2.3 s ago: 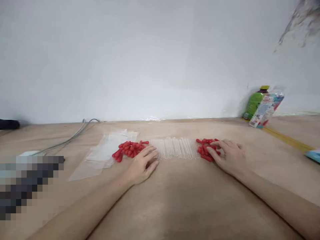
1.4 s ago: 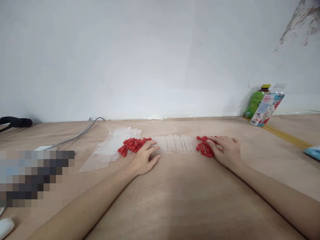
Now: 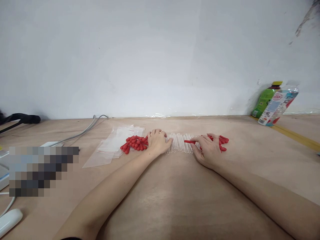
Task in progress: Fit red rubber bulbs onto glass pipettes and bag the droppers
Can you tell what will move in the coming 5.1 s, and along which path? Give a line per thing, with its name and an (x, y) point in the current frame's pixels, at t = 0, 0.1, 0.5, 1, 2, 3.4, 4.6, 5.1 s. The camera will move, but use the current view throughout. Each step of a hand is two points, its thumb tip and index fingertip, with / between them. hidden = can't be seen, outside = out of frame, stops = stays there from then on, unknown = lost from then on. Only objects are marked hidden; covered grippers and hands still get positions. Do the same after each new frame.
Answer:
red rubber bulb: (190, 141) (190, 142) (191, 143) (191, 143) (183, 147) (183, 148) (183, 147) (205, 120)
clear glass pipette: hidden hidden hidden (166, 138) (172, 148) (172, 149) (173, 149) (201, 136)
left hand: (172, 139)/(167, 138) (173, 139)/(167, 140) (170, 138)/(166, 143) (166, 138)/(166, 139) (168, 150)/(173, 148) (170, 151)/(170, 149) (173, 150)/(174, 150) (173, 155)/(170, 140)
right hand: (194, 145)/(192, 143) (194, 145)/(193, 144) (194, 146)/(193, 146) (193, 146)/(186, 140) (180, 149)/(177, 147) (182, 151)/(180, 149) (180, 150)/(177, 149) (203, 121)/(203, 117)

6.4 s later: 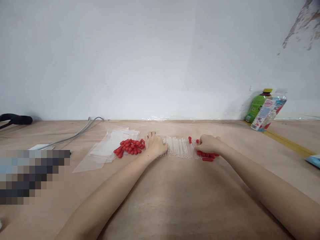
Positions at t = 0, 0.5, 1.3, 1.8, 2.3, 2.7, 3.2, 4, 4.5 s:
red rubber bulb: (198, 141) (184, 140) (178, 154) (179, 156) (178, 157) (180, 155) (179, 158) (201, 126) (192, 139)
clear glass pipette: hidden (165, 140) (169, 154) (170, 155) (170, 156) (170, 155) (170, 157) (201, 141) (195, 149)
left hand: (165, 143)/(161, 143) (164, 139)/(161, 141) (162, 157)/(168, 153) (161, 157)/(171, 154) (164, 159)/(173, 155) (164, 158)/(167, 155) (167, 160)/(169, 157) (163, 156)/(164, 148) (163, 156)/(164, 150)
right hand: (198, 148)/(203, 154) (183, 141)/(185, 143) (178, 156)/(174, 154) (178, 156)/(175, 157) (177, 159)/(174, 158) (179, 157)/(176, 157) (177, 160)/(174, 159) (197, 126)/(197, 125) (193, 133)/(195, 133)

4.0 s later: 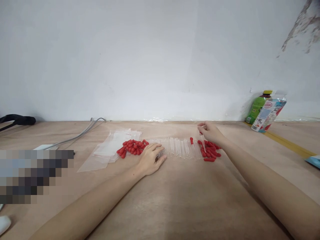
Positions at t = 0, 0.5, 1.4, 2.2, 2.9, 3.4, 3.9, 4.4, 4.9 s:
red rubber bulb: (202, 127) (194, 139) stops
clear glass pipette: (203, 141) (197, 149) stops
red rubber bulb: (210, 159) (210, 159) (210, 159) (202, 164) (184, 160) (186, 161) (186, 166) (186, 161) (185, 165)
clear glass pipette: hidden hidden hidden (168, 153) (171, 157) (174, 160) (175, 163) (174, 161) (174, 164)
left hand: (165, 156)/(166, 149) (165, 157)/(166, 150) (173, 143)/(168, 145) (162, 155)/(164, 156) (161, 161)/(171, 156) (163, 163)/(175, 159) (164, 164)/(176, 162) (165, 163)/(172, 158) (168, 165)/(173, 162)
right hand: (199, 127)/(198, 126) (194, 134)/(196, 134) (208, 148)/(212, 150) (199, 167)/(203, 170) (181, 162)/(178, 161) (183, 162)/(180, 161) (183, 166)/(181, 166) (183, 163)/(181, 162) (182, 165)/(179, 165)

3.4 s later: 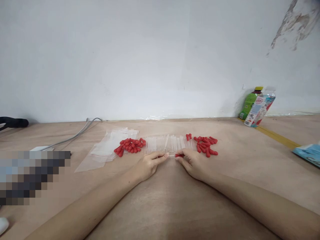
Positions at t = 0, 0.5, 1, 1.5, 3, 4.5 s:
red rubber bulb: (179, 155) (179, 160) (180, 156) (179, 160) (189, 135) (188, 134)
clear glass pipette: (169, 156) (169, 159) (169, 156) (169, 159) (190, 144) (187, 144)
left hand: (159, 160)/(171, 155) (160, 161)/(172, 158) (161, 159)/(168, 154) (164, 161)/(169, 158) (162, 156)/(163, 153) (155, 136)/(148, 135)
right hand: (178, 158)/(176, 157) (179, 161)/(176, 162) (179, 159)/(177, 158) (177, 161)/(175, 161) (192, 131)/(193, 130) (191, 138)/(197, 144)

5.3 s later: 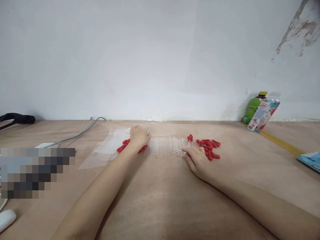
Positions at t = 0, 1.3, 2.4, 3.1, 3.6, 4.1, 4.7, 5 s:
red rubber bulb: hidden (166, 160) (167, 160) (167, 157) (169, 159) (169, 160) (197, 134) (194, 138)
clear glass pipette: (183, 151) (176, 160) (176, 159) (177, 157) (178, 160) (178, 160) (204, 141) (200, 145)
left hand: (150, 132)/(145, 135) (167, 160)/(171, 162) (170, 162)/(171, 159) (169, 160)/(171, 153) (171, 162)/(172, 159) (172, 163)/(172, 159) (167, 159)/(168, 149) (166, 159)/(167, 151)
right hand: (185, 155)/(182, 153) (180, 162)/(176, 161) (183, 160)/(178, 161) (180, 160)/(176, 157) (182, 161)/(175, 159) (180, 162)/(174, 160) (201, 139)/(204, 146) (197, 141)/(201, 149)

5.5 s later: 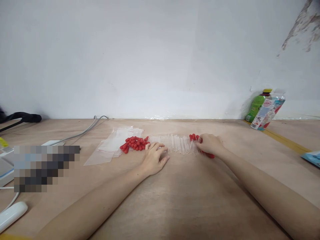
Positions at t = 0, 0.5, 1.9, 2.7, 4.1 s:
left hand: (168, 156)/(169, 151) (168, 157)/(169, 152) (168, 157)/(168, 155) (168, 157)/(168, 155) (148, 134)/(145, 134)
right hand: (200, 143)/(200, 147) (203, 144)/(202, 146) (203, 150)/(203, 152) (209, 156)/(207, 149) (183, 160)/(178, 159)

